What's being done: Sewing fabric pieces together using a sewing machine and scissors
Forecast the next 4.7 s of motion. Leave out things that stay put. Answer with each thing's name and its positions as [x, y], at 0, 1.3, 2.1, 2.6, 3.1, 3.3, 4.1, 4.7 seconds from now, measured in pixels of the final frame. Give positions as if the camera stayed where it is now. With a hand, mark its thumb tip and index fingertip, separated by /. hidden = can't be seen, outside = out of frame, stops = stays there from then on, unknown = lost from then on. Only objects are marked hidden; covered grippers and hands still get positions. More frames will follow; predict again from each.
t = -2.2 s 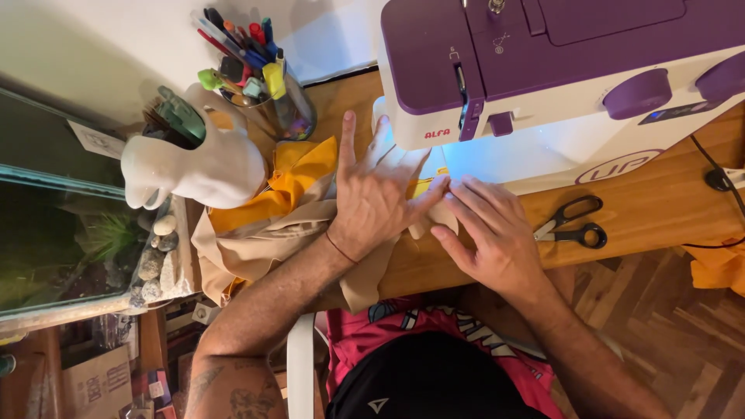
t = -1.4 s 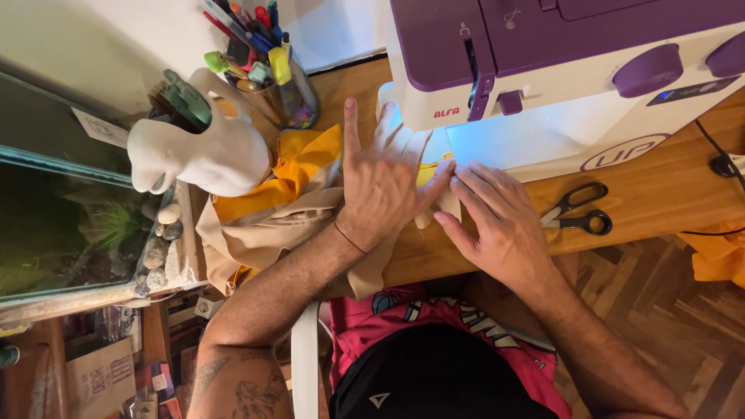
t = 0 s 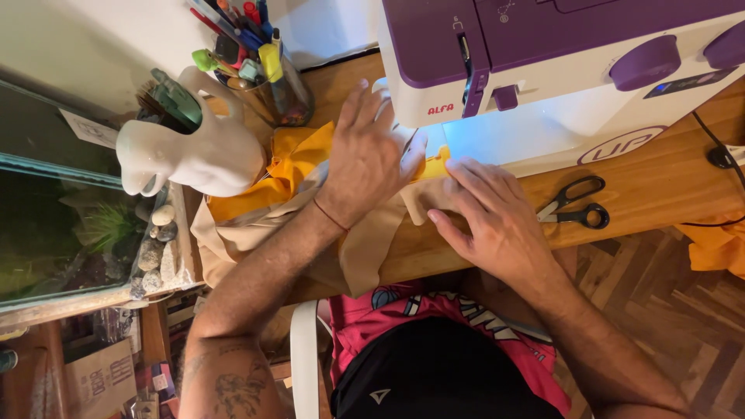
beige and orange striped fabric: [297, 205] [295, 204] [297, 193] [296, 186] [296, 183] [293, 182] stops
left hand: [425, 138]/[395, 142] [410, 141]/[403, 154] [408, 142]/[393, 150] [404, 134]/[411, 97] [406, 129]/[420, 80] [405, 126]/[422, 75] [402, 119]/[410, 73] [397, 120]/[387, 91]
right hand: [432, 211]/[449, 183] [418, 222]/[445, 170] [414, 218]/[443, 164] [404, 215]/[440, 152] [400, 214]/[438, 149] [397, 213]/[436, 148] stops

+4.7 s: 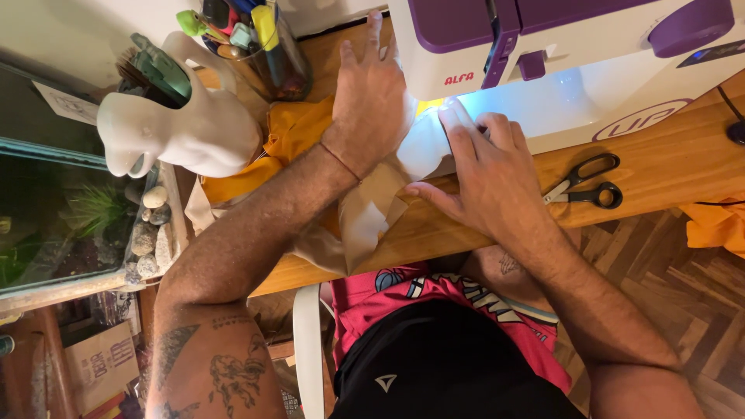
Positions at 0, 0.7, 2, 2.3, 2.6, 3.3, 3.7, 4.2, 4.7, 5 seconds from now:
beige and orange striped fabric: [291, 161] [284, 161] [292, 188] [291, 189] [291, 187] [295, 181] stops
left hand: [403, 93]/[392, 61] [396, 67]/[410, 30] [430, 163]/[416, 161] [433, 156]/[417, 155] [430, 157]/[439, 136] [435, 154]/[455, 120] [435, 156]/[457, 126] [434, 158]/[451, 133] [428, 156]/[448, 131] [429, 158]/[446, 128]
right hand: [405, 191]/[450, 118] [406, 193]/[445, 113] [448, 153]/[447, 145] [457, 158]/[453, 147] [464, 153]/[462, 148] [450, 167]/[451, 144] [456, 174]/[454, 146] [459, 176]/[453, 145] [459, 180]/[454, 145] [452, 168]/[453, 145]

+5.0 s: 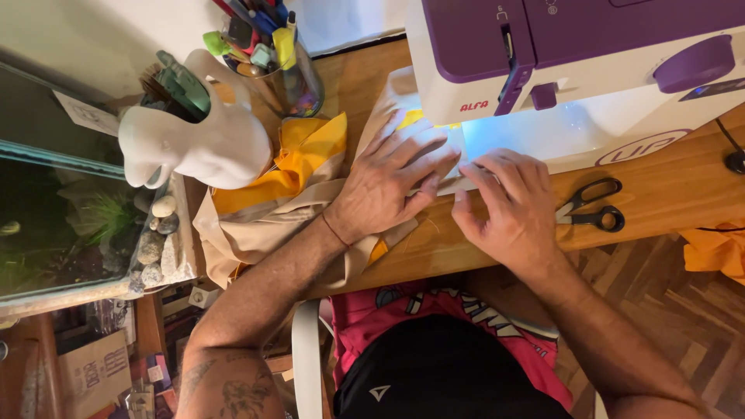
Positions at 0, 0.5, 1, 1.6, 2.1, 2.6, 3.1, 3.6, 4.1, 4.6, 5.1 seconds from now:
beige and orange striped fabric: [309, 196] [307, 195] [306, 193] [307, 194] [305, 192] [304, 189] [304, 189] [302, 190] [299, 190] [295, 184] [292, 176]
left hand: [439, 178]/[456, 150] [439, 177]/[453, 151] [436, 175]/[436, 152] [427, 160]/[439, 126] [427, 154]/[434, 119] [424, 150]/[430, 115] [424, 148]/[428, 113] [426, 146]/[427, 111] [426, 141]/[426, 107] [427, 137]/[422, 110] [425, 133]/[419, 110]
right hand: [461, 189]/[462, 166] [476, 156]/[454, 138] [461, 179]/[452, 139] [462, 187]/[452, 140] [461, 180]/[461, 137] [458, 177]/[460, 138] [448, 177]/[459, 133] [439, 181]/[457, 129] [439, 178]/[460, 128] [440, 186]/[454, 130] [438, 181]/[457, 129]

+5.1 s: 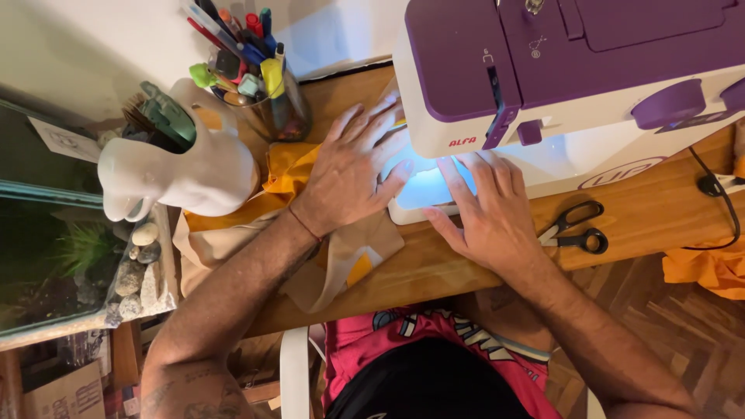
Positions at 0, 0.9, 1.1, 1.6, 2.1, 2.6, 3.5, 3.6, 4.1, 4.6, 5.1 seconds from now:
beige and orange striped fabric: [279, 206] [280, 205] [278, 206] [274, 207] [270, 206] [269, 201] [273, 202] [273, 202] [272, 201] [272, 212] [282, 223]
left hand: [413, 163]/[407, 139] [409, 155]/[402, 133] [409, 153]/[396, 138] [408, 152]/[398, 133] [407, 150]/[396, 131] [398, 142]/[392, 130] [397, 132]/[392, 120] [396, 131]/[392, 120] [395, 132]/[396, 111] [399, 137]/[398, 110] [403, 144]/[389, 107]
right hand: [426, 209]/[444, 158] [431, 207]/[448, 163] [432, 205]/[448, 161] [439, 204]/[448, 158] [444, 202]/[453, 165] [519, 230]/[559, 183] [530, 185]/[528, 142] [530, 183]/[528, 141] [541, 183]/[531, 140] [508, 178]/[544, 139] [529, 208]/[519, 196]

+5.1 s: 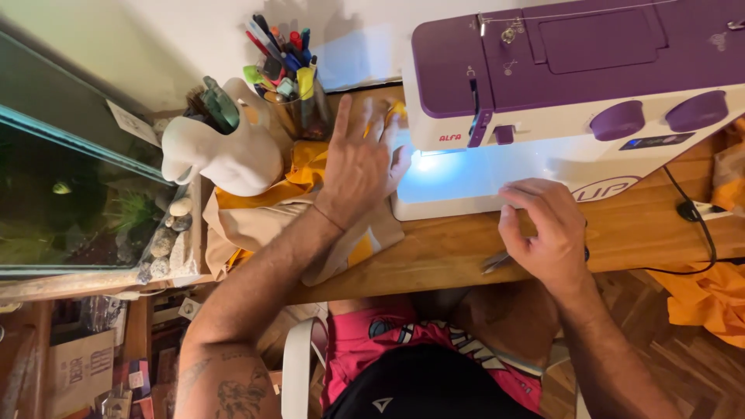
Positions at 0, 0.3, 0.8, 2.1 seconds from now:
beige and orange striped fabric: [296, 204] [295, 211] [290, 216] [297, 250]
black-handled scissors: [506, 258] [506, 258] [506, 258] [542, 295]
left hand: [405, 147]/[396, 114] [394, 123]/[387, 114] [391, 127]/[392, 116] [357, 266]/[349, 261]
right hand: [505, 204]/[497, 193] [502, 155]/[495, 143] [494, 127]/[484, 131] [566, 322]/[556, 297]

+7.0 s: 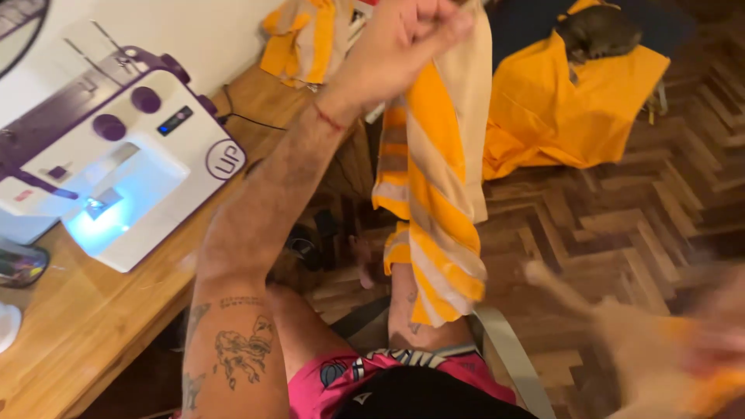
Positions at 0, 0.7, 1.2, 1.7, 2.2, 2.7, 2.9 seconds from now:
beige and orange striped fabric: [436, 175] [428, 234] [417, 234] [417, 241] [401, 237] [391, 236] [391, 235]
left hand: [471, 23]/[474, 38] [429, 178]/[445, 174] [416, 198]/[423, 184] [411, 228]/[416, 214] [401, 238]/[412, 222] [390, 247]/[401, 231] [390, 246]/[401, 231]
right hand: [704, 335]/[690, 352] [430, 206]/[437, 194] [422, 201]/[423, 196] [413, 220]/[423, 210] [398, 244]/[410, 238] [395, 246]/[408, 231] [394, 251]/[401, 218]

